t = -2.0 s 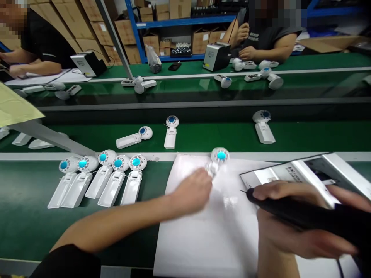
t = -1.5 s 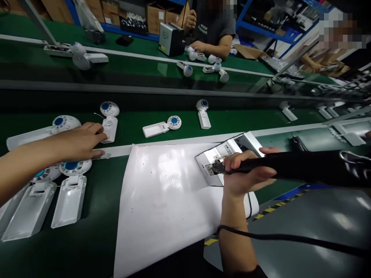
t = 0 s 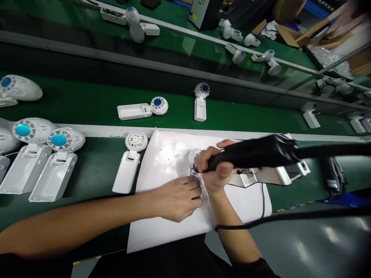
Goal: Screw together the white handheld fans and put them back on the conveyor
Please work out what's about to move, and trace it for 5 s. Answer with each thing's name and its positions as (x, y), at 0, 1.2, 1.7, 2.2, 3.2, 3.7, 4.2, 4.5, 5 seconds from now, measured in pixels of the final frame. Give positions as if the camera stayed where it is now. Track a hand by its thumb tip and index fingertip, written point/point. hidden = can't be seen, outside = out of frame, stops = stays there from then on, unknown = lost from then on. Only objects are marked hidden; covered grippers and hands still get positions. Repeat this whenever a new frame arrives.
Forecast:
black electric screwdriver: (249, 154) (279, 167) outside outside (255, 173) (294, 192) (347, 219) outside (315, 192)
white handheld fan: (130, 162) (130, 162) (130, 162) (130, 162) (130, 162) (130, 162) (126, 167) (153, 153) (186, 170)
white handheld fan: (195, 166) (195, 169) (193, 169) (194, 171) (197, 170) (201, 117) (185, 114) stops
left hand: (195, 208)/(193, 204) (193, 208)/(190, 204) (193, 207)/(189, 206) (194, 206)/(189, 205) (197, 210)/(193, 205) (179, 131)/(181, 131) (144, 153)/(139, 139) (165, 148)/(152, 124) (190, 201)/(190, 194)
right hand: (225, 166)/(216, 147) (262, 171)/(243, 154) outside/(362, 167) outside (243, 177)/(237, 161) unknown

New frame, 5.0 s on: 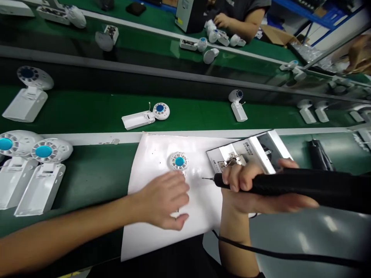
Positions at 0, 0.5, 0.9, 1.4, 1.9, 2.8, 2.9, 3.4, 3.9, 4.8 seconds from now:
black electric screwdriver: (293, 185) (295, 197) (329, 241) (343, 184) (227, 167) (299, 210) (320, 185) (250, 182) (235, 166) (258, 189)
white handheld fan: (177, 171) (175, 172) (179, 172) (177, 174) (179, 174) (178, 174) (178, 173) (178, 173) (179, 172) (186, 175)
left hand: (183, 203)/(183, 196) (185, 210)/(178, 206) (197, 194)/(195, 198) (185, 212)/(177, 203) (187, 212)/(180, 206) (185, 210)/(180, 207) (185, 210)/(179, 208) (187, 211)/(180, 207) (187, 211)/(180, 208) (181, 210)/(185, 209)
right hand: (321, 204)/(282, 163) outside/(310, 175) outside/(354, 229) (312, 174)/(295, 155) (224, 182)/(205, 150) (277, 200)/(280, 164) (305, 185)/(297, 160) (248, 195)/(227, 162) (208, 173)/(206, 157) (295, 214)/(253, 159)

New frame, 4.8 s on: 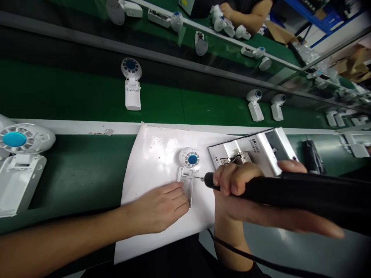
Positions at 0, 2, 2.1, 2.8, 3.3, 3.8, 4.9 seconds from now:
black electric screwdriver: (290, 195) outside outside (277, 170) (263, 158) (321, 182) (264, 158)
white handheld fan: (187, 172) (144, 87) stops
white handheld fan: (132, 83) (24, 45) (40, 48) (188, 163) (187, 163) (188, 167) (189, 166)
left hand: (181, 208)/(185, 206) (60, 80)/(51, 87) (79, 86)/(72, 92) (191, 205)/(186, 200) (189, 203)/(185, 202) (186, 202)/(182, 203) (191, 208)/(183, 198)
right hand: (346, 230)/(283, 159) outside unknown

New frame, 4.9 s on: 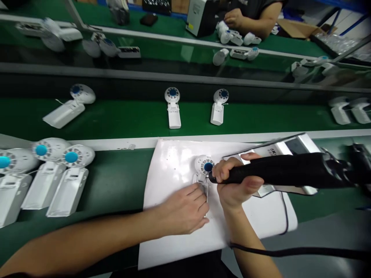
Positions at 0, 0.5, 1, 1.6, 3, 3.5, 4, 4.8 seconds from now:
black electric screwdriver: (278, 171) hidden hidden outside outside (281, 166) (247, 163) (300, 174)
white handheld fan: (203, 176) (126, 118) (105, 117) (105, 117) (105, 117) (105, 117) hidden hidden
white handheld fan: (173, 107) (173, 107) (174, 98) (200, 136) (193, 171) (199, 173) stops
white handheld fan: (219, 107) (219, 107) (219, 107) (222, 141) (212, 201) stops
left hand: (208, 219)/(199, 208) (104, 128)/(110, 128) (174, 119)/(183, 109) (201, 161)/(199, 164) (200, 206)/(200, 209) (206, 210)/(201, 210) stops

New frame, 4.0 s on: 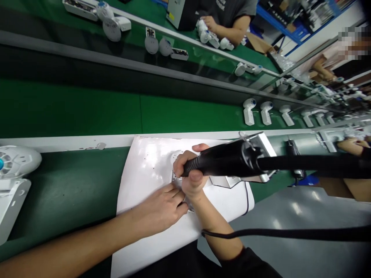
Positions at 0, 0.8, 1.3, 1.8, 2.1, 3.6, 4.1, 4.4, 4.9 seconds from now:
black electric screwdriver: (223, 161) (266, 171) (240, 160) (284, 173) (309, 181) hidden hidden hidden (366, 218)
white handheld fan: (177, 171) (178, 173) (179, 173) (143, 126) outside stops
white handheld fan: (192, 198) (192, 198) (192, 198) (192, 198) (192, 198) (173, 133) (122, 125) stops
white handheld fan: outside outside outside outside outside outside outside outside (122, 160)
white handheld fan: (13, 188) (13, 188) (13, 188) (13, 188) (13, 188) (13, 188) (13, 188) (27, 186) (152, 166)
left hand: (184, 207)/(182, 207) (185, 207)/(182, 208) (184, 205)/(182, 207) (135, 156)/(147, 142) (154, 146)/(160, 137) (157, 144)/(154, 149) outside (20, 233)/(38, 220) (139, 205)/(150, 204)
right hand: (191, 173)/(184, 150) (254, 187)/(234, 153) (211, 167)/(209, 153) unknown

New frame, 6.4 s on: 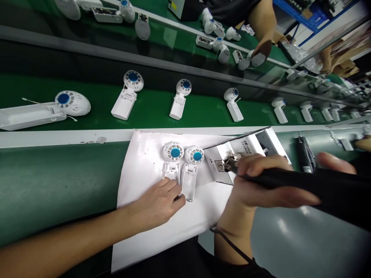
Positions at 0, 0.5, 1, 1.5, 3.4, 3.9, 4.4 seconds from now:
black electric screwdriver: (304, 184) (279, 167) (258, 162) (318, 178) hidden (353, 249) (338, 195)
white handheld fan: (172, 164) (173, 163) (171, 165) (172, 165) (173, 174) stops
white handheld fan: (128, 95) (128, 95) (128, 95) (128, 95) outside outside (8, 185)
white handheld fan: (180, 98) (180, 98) (180, 98) (180, 98) (54, 88) (49, 149) (53, 182)
left hand: (175, 197)/(179, 201) (178, 198)/(179, 201) (176, 198)/(177, 201) (176, 197)/(177, 202) (23, 118)/(49, 101) (44, 173)/(61, 166) unknown
right hand: (296, 188)/(249, 163) (266, 176)/(248, 149) (231, 164)/(226, 150) (323, 184)/(302, 155) unknown

